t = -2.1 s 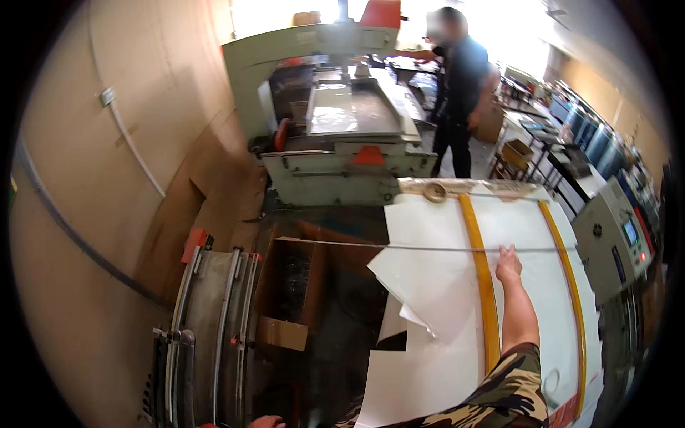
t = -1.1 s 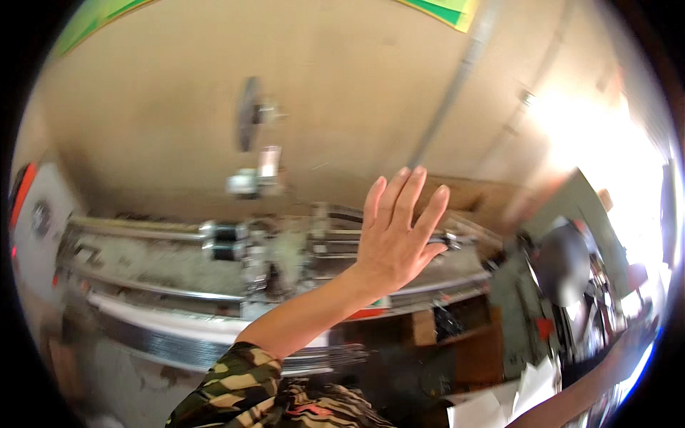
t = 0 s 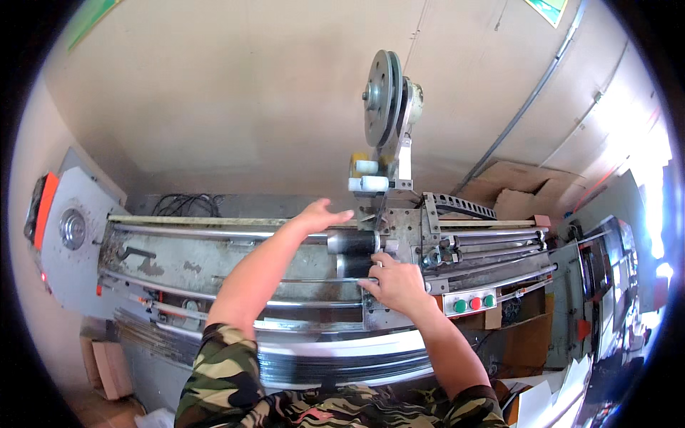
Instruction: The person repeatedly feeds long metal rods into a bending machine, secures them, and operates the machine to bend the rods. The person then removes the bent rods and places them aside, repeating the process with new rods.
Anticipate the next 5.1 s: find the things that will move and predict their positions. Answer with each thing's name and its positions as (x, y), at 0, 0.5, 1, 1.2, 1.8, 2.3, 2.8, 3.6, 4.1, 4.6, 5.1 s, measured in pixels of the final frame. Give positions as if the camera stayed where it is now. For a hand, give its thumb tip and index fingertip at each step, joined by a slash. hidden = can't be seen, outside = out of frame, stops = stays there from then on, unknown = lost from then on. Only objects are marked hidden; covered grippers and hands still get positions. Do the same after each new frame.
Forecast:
long thin metal rod: (405, 279) (435, 289) (428, 250) (436, 244) (440, 251) (446, 248) (455, 243) (436, 244) (430, 250) (414, 249) (421, 244)
left hand: (350, 218)/(330, 205) (367, 235)/(371, 239) (371, 247)/(371, 232) (373, 245)/(368, 233) (363, 253)/(357, 251) (360, 251)/(358, 246) (353, 241)/(353, 240) (354, 252)/(351, 233) (362, 261)/(362, 254) (348, 262)/(345, 250) (339, 266)/(338, 251)
right hand: (364, 284)/(377, 281) (364, 306)/(380, 304) (370, 276)/(383, 273) (384, 272)/(393, 267) (410, 253)/(416, 253) (406, 251)/(412, 248) (467, 280)/(489, 265) (411, 250)/(414, 247) (424, 266)/(439, 246) (439, 308)/(447, 290) (438, 328)/(444, 315)

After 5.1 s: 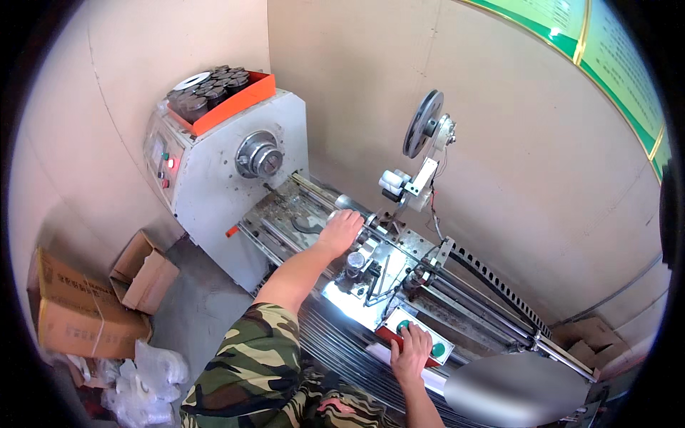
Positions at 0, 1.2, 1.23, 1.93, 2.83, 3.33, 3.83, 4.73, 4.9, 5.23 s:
long thin metal rod: (423, 262) (416, 262) (417, 263) (417, 266) (420, 261) (470, 282) (509, 301) hidden hidden hidden
left hand: (354, 231)/(359, 222) (320, 217)/(330, 200) (318, 216)/(328, 201) (321, 210)/(325, 209) (322, 210)/(329, 207) (366, 286)/(366, 282) (384, 387)/(389, 402) outside outside outside
right hand: (393, 343)/(403, 329) (442, 300)/(465, 280) (441, 300)/(464, 280) (443, 295)/(459, 279) (478, 297)/(480, 292) (613, 269)/(634, 249) (413, 372)/(411, 363) unknown

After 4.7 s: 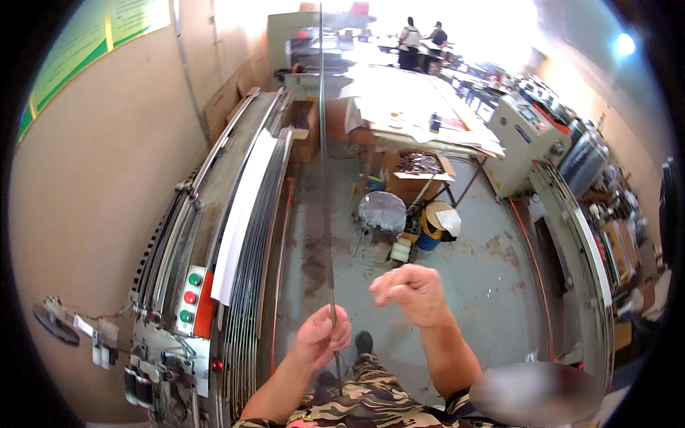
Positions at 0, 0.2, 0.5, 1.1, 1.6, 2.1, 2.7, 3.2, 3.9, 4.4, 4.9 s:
long thin metal rod: (326, 214) (352, 233) (356, 254) (363, 298) (370, 343) (306, 396) (201, 400) (199, 320) (229, 254) (196, 301) (202, 325)
left hand: (323, 323)/(344, 315) (348, 340)/(355, 335) (373, 338)/(371, 332) (450, 312)/(447, 298) (364, 391)/(362, 376) (267, 427)/(258, 423) outside/(187, 427) (153, 366)/(158, 375) (152, 385)/(163, 392) (148, 357)/(140, 368) (113, 344)/(117, 344)
right hand: (381, 288)/(388, 297) (501, 297)/(489, 310) (500, 341)/(493, 338) unknown

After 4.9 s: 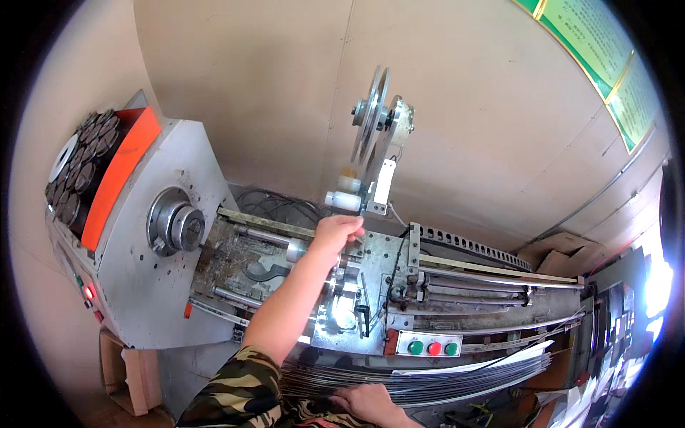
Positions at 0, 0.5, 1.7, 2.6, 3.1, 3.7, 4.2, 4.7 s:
long thin metal rod: (412, 389) (403, 392) hidden (411, 355) (382, 285) (381, 271) (385, 274) (377, 276)
left hand: (362, 220)/(361, 223) (353, 169)/(350, 176) (330, 227)/(331, 231) (299, 256)/(290, 264) (324, 266)/(326, 267) (322, 263)/(318, 260) (313, 260)/(317, 254) (317, 293)/(327, 263)
right hand: (334, 398)/(346, 400) (323, 396)/(332, 397) (329, 400)/(338, 401) (370, 353)/(374, 351) (359, 283)/(363, 281) (356, 271)/(362, 265) (356, 266)/(362, 264) (369, 275)/(375, 275)

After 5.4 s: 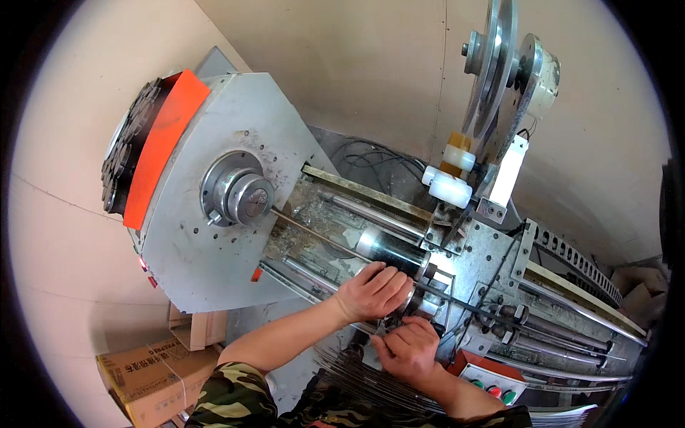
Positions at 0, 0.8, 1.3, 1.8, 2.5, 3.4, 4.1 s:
long thin metal rod: (444, 295) (462, 296) (464, 297) (463, 281) (461, 274) (460, 270) (455, 266)
left hand: (399, 288)/(408, 279) (368, 270)/(376, 256) (368, 277)/(378, 255) (324, 223)/(332, 208) (325, 220)/(332, 212) (331, 218)/(336, 213) (340, 217)/(347, 210)
right hand: (378, 336)/(389, 343) (411, 415)/(440, 404) (500, 329)/(539, 310) (496, 332)/(537, 313) (495, 328)/(534, 309) (496, 327)/(535, 308) (500, 321)/(537, 305)

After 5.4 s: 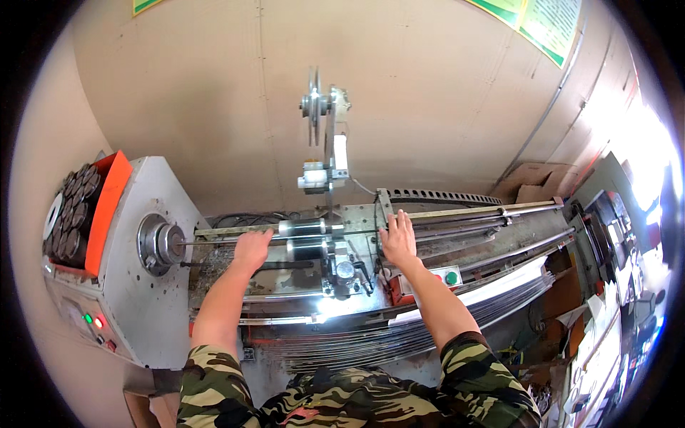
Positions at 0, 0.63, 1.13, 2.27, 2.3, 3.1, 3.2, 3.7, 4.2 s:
long thin metal rod: (348, 233) (337, 234) (338, 235) (307, 238) (306, 238) (316, 238) stops
left hand: (263, 242)/(267, 234) (259, 243)/(266, 233) (247, 242)/(254, 234) (224, 244)/(231, 236) (223, 244)/(229, 236) (228, 246)/(233, 238) (241, 246)/(247, 236) (270, 244)/(271, 242) (280, 245)/(285, 236)
right hand: (381, 230)/(390, 214) (333, 233)/(342, 221) (331, 231)/(341, 222) (348, 230)/(356, 222) (349, 230)/(356, 222) (333, 235)/(338, 222) (335, 236)/(339, 222) (334, 237)/(338, 223) (342, 236)/(347, 224)

